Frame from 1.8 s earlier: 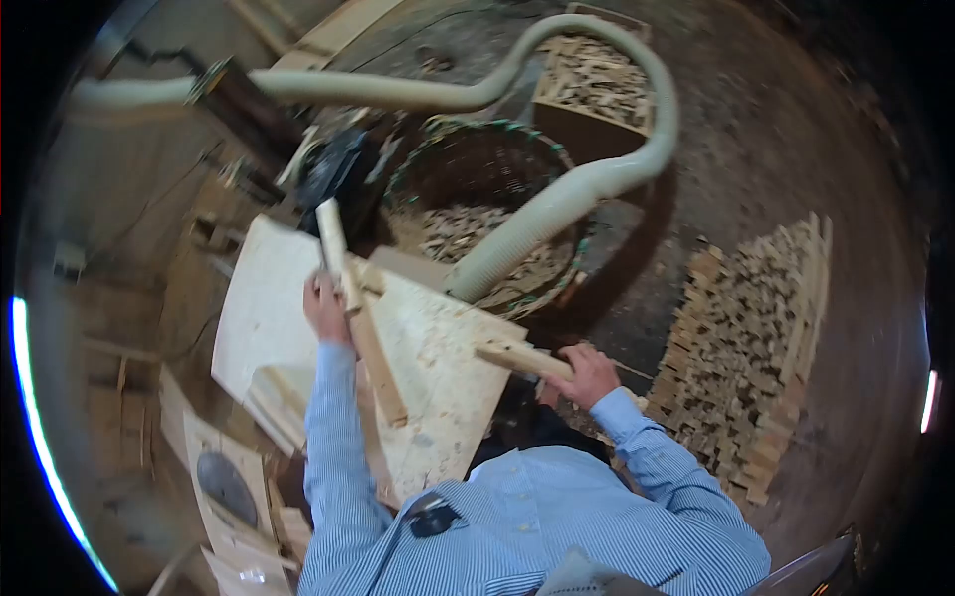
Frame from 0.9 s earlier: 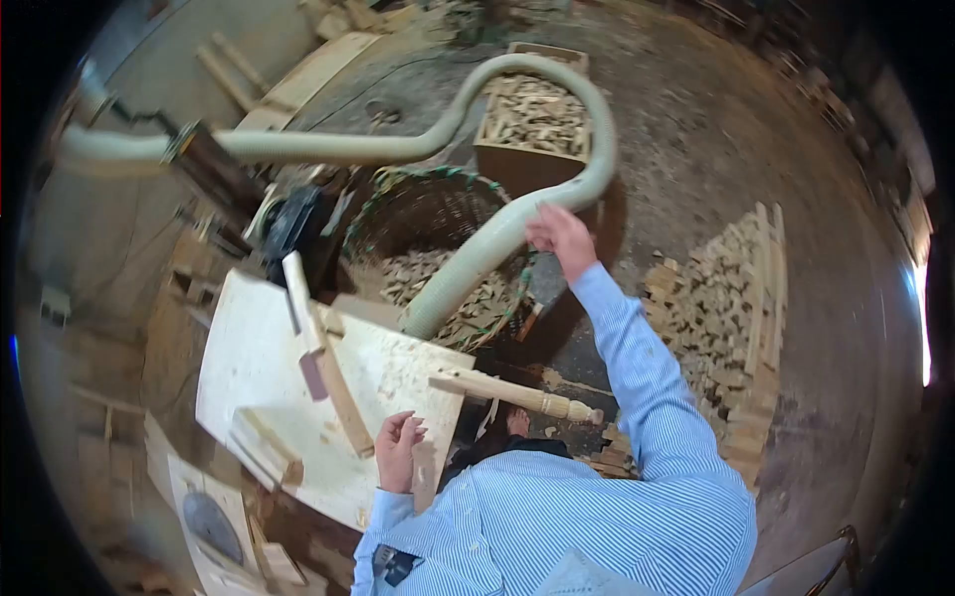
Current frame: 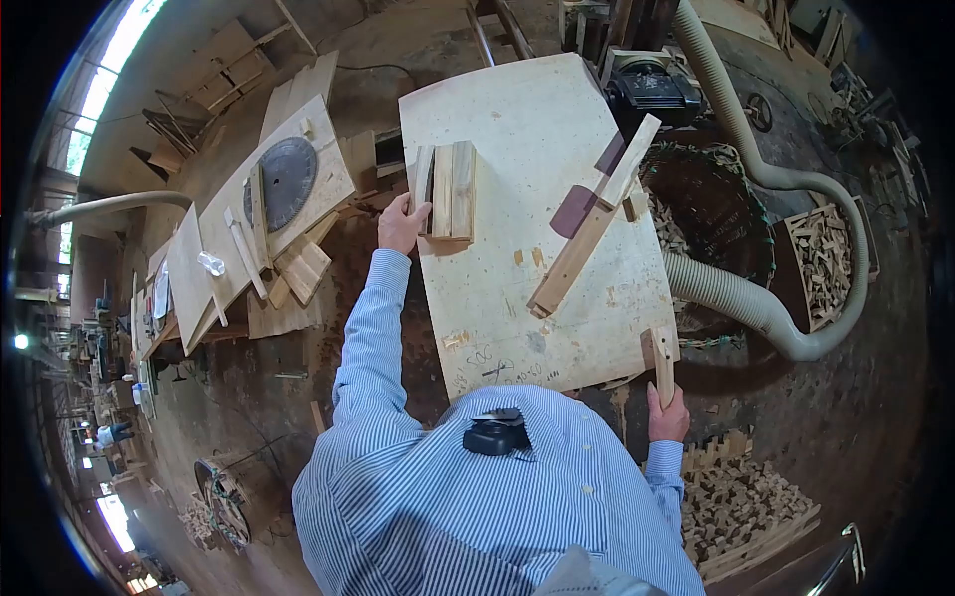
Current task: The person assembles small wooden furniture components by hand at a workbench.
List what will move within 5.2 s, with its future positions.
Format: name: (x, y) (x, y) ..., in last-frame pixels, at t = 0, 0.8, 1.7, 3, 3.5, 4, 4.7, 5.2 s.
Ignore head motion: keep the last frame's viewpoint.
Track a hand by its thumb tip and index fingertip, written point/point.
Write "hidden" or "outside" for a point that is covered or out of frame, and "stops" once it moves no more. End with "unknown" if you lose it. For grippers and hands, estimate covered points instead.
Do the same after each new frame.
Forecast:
sliding plywood machine table with wooden fence and handle: (534, 231) (553, 233) (586, 234) (556, 244) (565, 248) (584, 241) stops
short pale wooden slat: (421, 182) (594, 152) (616, 155) (611, 154) (611, 151) (623, 154) (618, 150) (625, 147)
left hand: (428, 203)/(411, 194) (587, 172)/(573, 158) (600, 178)/(594, 161) (603, 170)/(598, 150) (599, 173)/(592, 155) (598, 174)/(598, 157) (602, 164)/(597, 157) (613, 158)/(602, 156)

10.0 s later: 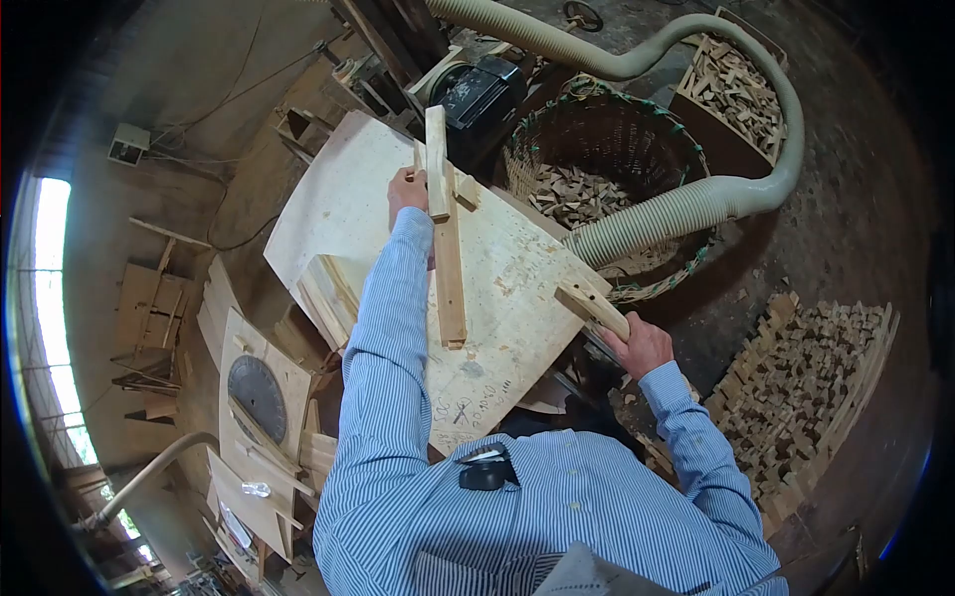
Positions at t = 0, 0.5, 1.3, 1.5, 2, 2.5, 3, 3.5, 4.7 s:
short pale wooden slat: (419, 168) (421, 165) (428, 163) (426, 161) (422, 158) (418, 163) (418, 162) (449, 184) (472, 177)
left hand: (421, 170)/(414, 170) (418, 176)/(412, 167) (425, 167)/(427, 170) (425, 165)/(426, 169) (420, 162)/(421, 166) (418, 160)/(416, 165) (419, 162)/(415, 166) (435, 187)/(432, 184) (454, 195)/(436, 194)
right hand: (604, 332)/(629, 330) (608, 333)/(633, 332) (605, 334)/(632, 331) (606, 333)/(632, 333) (605, 331)/(629, 331) (604, 330)/(629, 329) (604, 331)/(630, 332) (560, 276)/(570, 229) (468, 173)/(476, 165)

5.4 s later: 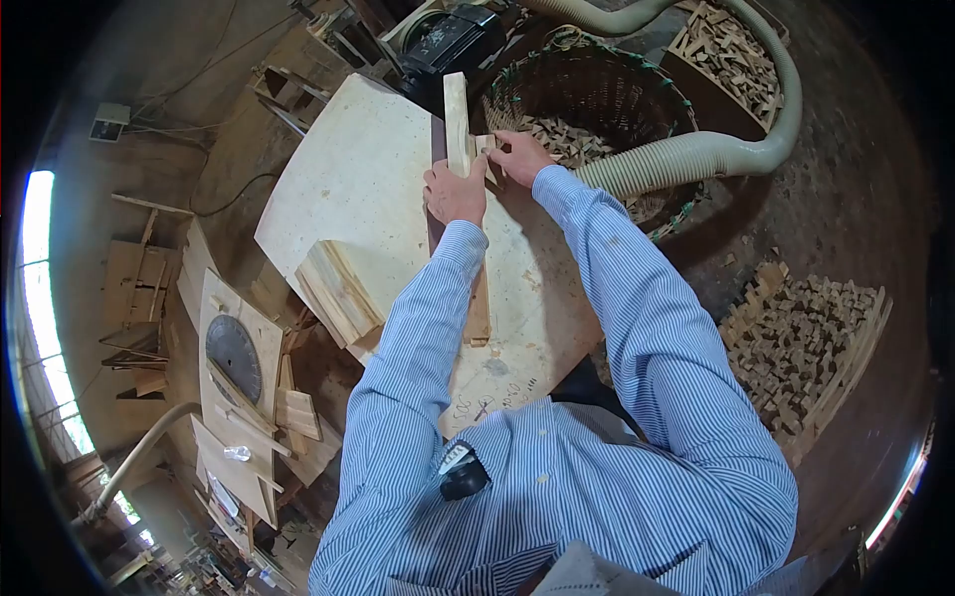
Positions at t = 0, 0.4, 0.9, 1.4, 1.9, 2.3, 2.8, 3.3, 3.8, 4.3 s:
left hand: (480, 160)/(444, 163) (479, 163)/(442, 165) (474, 157)/(435, 157) (471, 155)/(429, 156) (468, 154)/(423, 152) (467, 151)/(421, 149) (503, 190)/(480, 157) (530, 165)/(515, 123) (502, 242)/(472, 211) (351, 311)/(314, 317)
right hand: (484, 152)/(491, 135) (544, 178)/(555, 149) (655, 348)/(675, 344) (652, 340)/(671, 338) (652, 333)/(670, 331) (654, 334)/(672, 332) (654, 337)/(674, 337) stops

